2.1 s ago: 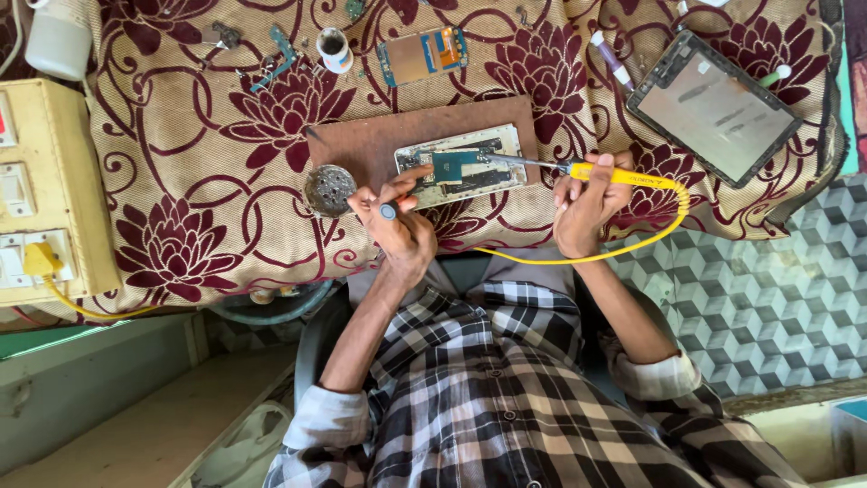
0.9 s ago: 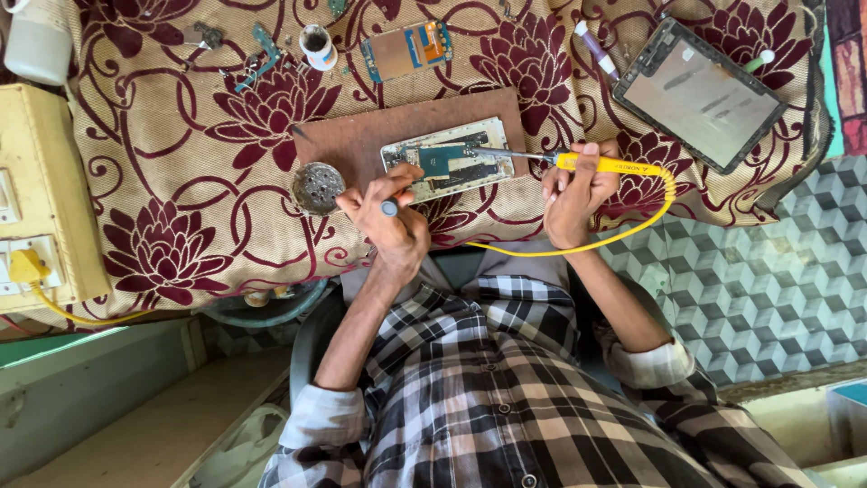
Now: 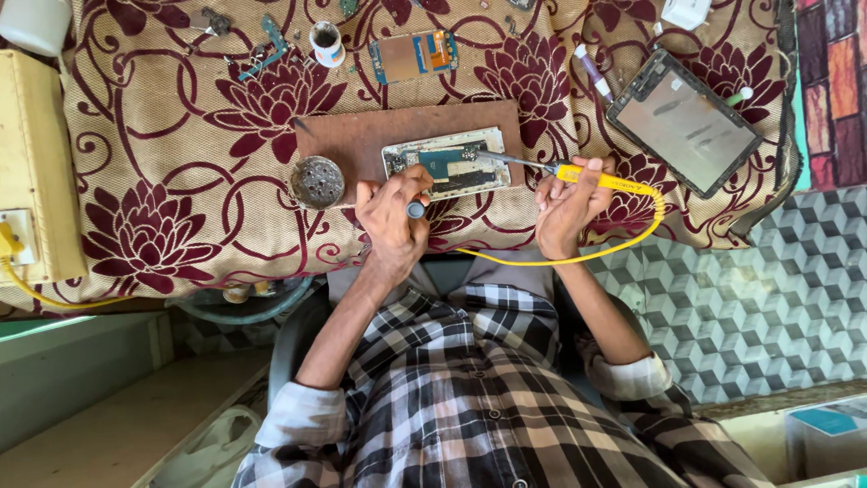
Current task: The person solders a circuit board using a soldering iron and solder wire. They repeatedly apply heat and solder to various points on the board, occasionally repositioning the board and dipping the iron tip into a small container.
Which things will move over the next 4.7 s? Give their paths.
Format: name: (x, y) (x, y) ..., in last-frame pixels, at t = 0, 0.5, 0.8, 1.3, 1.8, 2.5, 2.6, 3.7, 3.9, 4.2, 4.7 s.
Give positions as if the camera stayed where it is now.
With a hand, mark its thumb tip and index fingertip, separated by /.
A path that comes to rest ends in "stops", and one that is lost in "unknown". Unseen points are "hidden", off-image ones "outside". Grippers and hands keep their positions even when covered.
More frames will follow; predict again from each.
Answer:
orange and grey screwdriver: (416, 205) (423, 207) (428, 207) (426, 205) (415, 202) (443, 202) (444, 200) (450, 198) stops
left hand: (410, 194)/(420, 183) (422, 185)/(420, 186) (429, 185)/(425, 189) (427, 186)/(421, 193) (415, 189)/(419, 187) (428, 196)/(447, 185) (428, 197)/(445, 185) (435, 197)/(453, 188) stops

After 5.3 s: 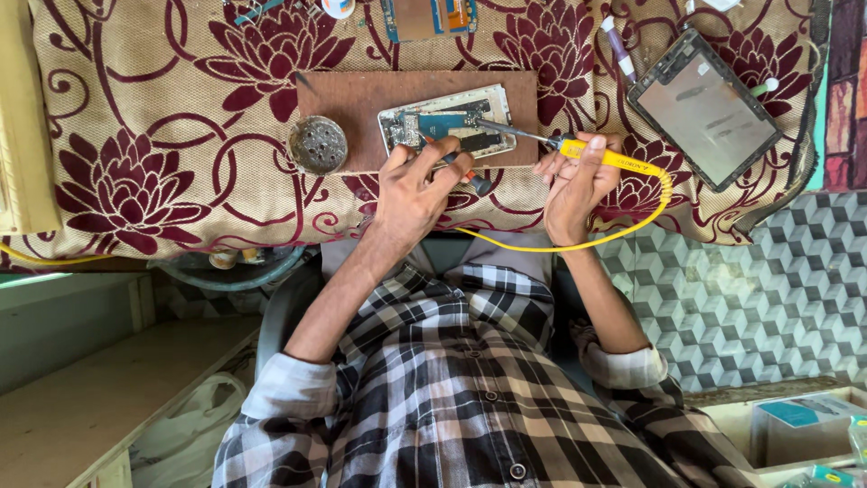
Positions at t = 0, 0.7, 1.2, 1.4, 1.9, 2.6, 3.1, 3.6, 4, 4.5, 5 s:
yellow soldering iron: (572, 148) (574, 146) (575, 147) (571, 148) (573, 147) (568, 145) (570, 144) (574, 147) (573, 143) (585, 136) (586, 127)
orange and grey screwdriver: (461, 171) (463, 169) (462, 167) (461, 168) (462, 167) (460, 165) (461, 163) (462, 164) (465, 162) (464, 188) (395, 193)
left hand: (443, 174)/(466, 161) (442, 177)/(469, 160) (446, 174)/(466, 160) (445, 176)/(466, 159) (447, 174)/(466, 158) (453, 172)/(466, 158) (450, 172)/(466, 156) (451, 171)/(465, 157) (456, 174)/(468, 157) (464, 183)/(470, 169) (411, 185)/(415, 176)
right hand: (602, 142)/(580, 144) (603, 141)/(581, 141) (605, 142)/(582, 144) (602, 140)/(580, 142) (604, 140)/(581, 141) (599, 138)/(578, 137) (600, 139)/(579, 137) (605, 142)/(582, 141) (604, 140)/(581, 139) (615, 137)/(592, 122) (601, 134)/(589, 116)

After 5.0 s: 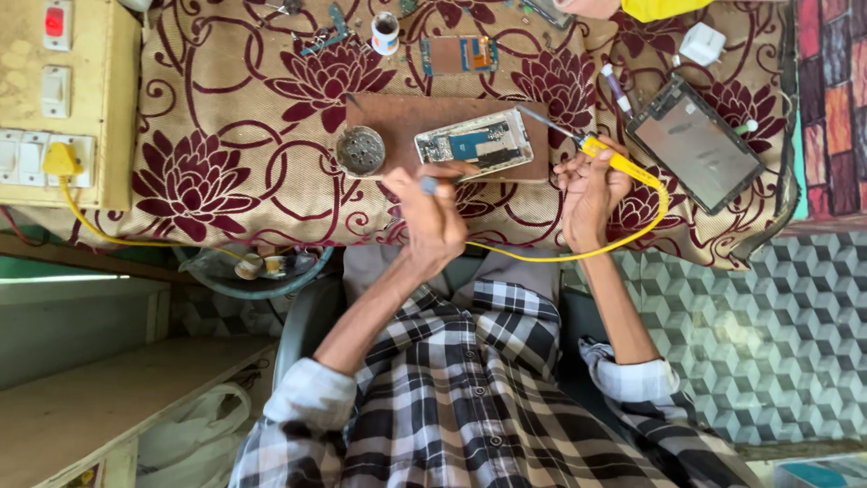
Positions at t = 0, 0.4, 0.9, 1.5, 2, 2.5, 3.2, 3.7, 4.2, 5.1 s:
yellow soldering iron: (596, 148) (598, 150) (589, 153) (570, 163) (554, 152) (525, 161) (523, 169) (540, 158) (534, 169) (533, 162)
orange and grey screwdriver: (431, 186) (419, 206) (388, 170) (427, 142) (434, 141) (433, 137) (434, 144) (427, 145) stops
opened white phone with blue circuit board: (473, 146) (460, 147) (469, 137) (474, 142) (473, 146) (473, 129) (475, 142) stops
left hand: (444, 180)/(449, 172) (423, 208)/(431, 200) (397, 180)/(401, 171) (417, 161)/(432, 132) (428, 157)/(437, 132) (425, 157)/(433, 133) (422, 154)/(434, 140) (421, 163)/(438, 141) (416, 171)/(433, 148) (413, 154)/(434, 143)
right hand: (610, 152)/(599, 140) (632, 147)/(597, 165) (620, 155)/(585, 161) (587, 166)/(576, 154) (566, 154)/(566, 140) (531, 167)/(533, 159) (530, 168)/(526, 168) (550, 158)/(542, 159) (543, 164)/(539, 171) (549, 158)/(541, 167)

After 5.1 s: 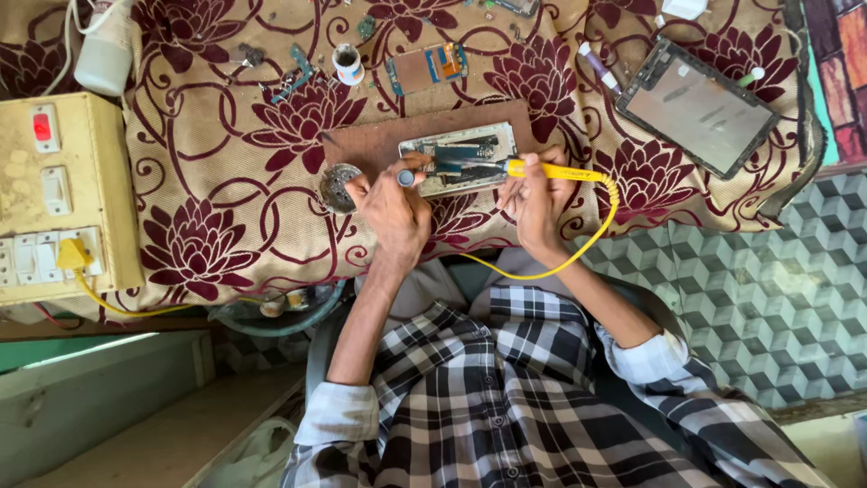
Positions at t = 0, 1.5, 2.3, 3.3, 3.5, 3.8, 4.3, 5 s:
yellow soldering iron: (519, 167) (590, 148) (596, 149) (599, 145) (596, 145) (597, 147) (594, 149) (587, 147)
orange and grey screwdriver: (408, 176) (490, 171) (443, 166) (480, 125) (460, 138) (447, 156) (451, 127) (383, 170)
left hand: (397, 185)/(412, 173) (495, 192)/(487, 165) (420, 175)/(446, 139) (453, 148)/(454, 146) (441, 157)/(439, 157) (461, 191)/(426, 160) (460, 145)/(446, 138) (390, 167)/(408, 159)
right hand: (533, 160)/(528, 170) (596, 156)/(602, 141) (604, 154)/(601, 143) (608, 146)/(602, 140) (608, 145)/(602, 139) (609, 148)/(603, 141) (607, 150)/(599, 137) (600, 150)/(593, 140)

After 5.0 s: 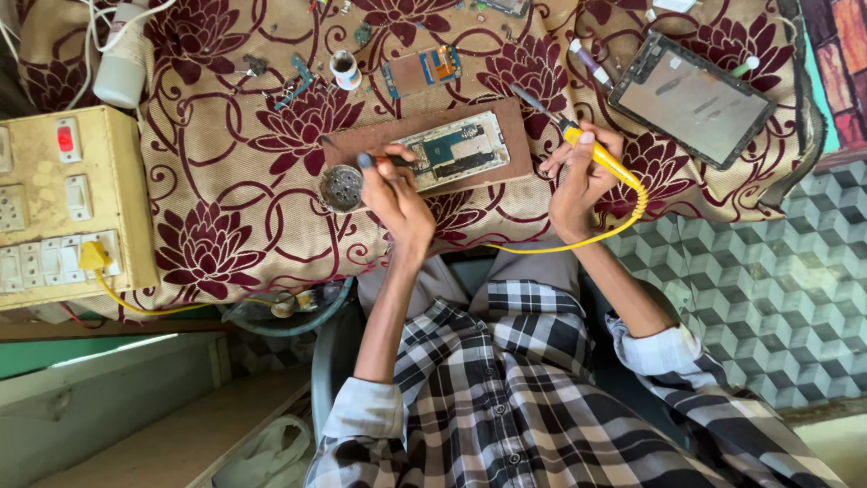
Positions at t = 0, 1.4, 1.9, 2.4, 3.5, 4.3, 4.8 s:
yellow soldering iron: (576, 137) (578, 143) (576, 147) (532, 199) (548, 287) (542, 361) (541, 354)
orange and grey screwdriver: (377, 161) (391, 153) (425, 170) (310, 256) (377, 251) (432, 333) (422, 342)
small round metal tin: (344, 187) (344, 187) (344, 187) (344, 187) (391, 200) (452, 253) (449, 257)
left hand: (383, 159)/(401, 151) (398, 163)/(406, 142) (418, 181)/(429, 155) (340, 232)/(314, 227) (415, 207)/(353, 195) (477, 263)/(407, 258) (477, 271)/(400, 261)
right hand: (587, 140)/(582, 130) (596, 147)/(586, 135) (583, 162)/(589, 142) (575, 186)/(537, 216) (544, 294)/(551, 271) (537, 356)/(538, 330) (539, 350)/(539, 318)

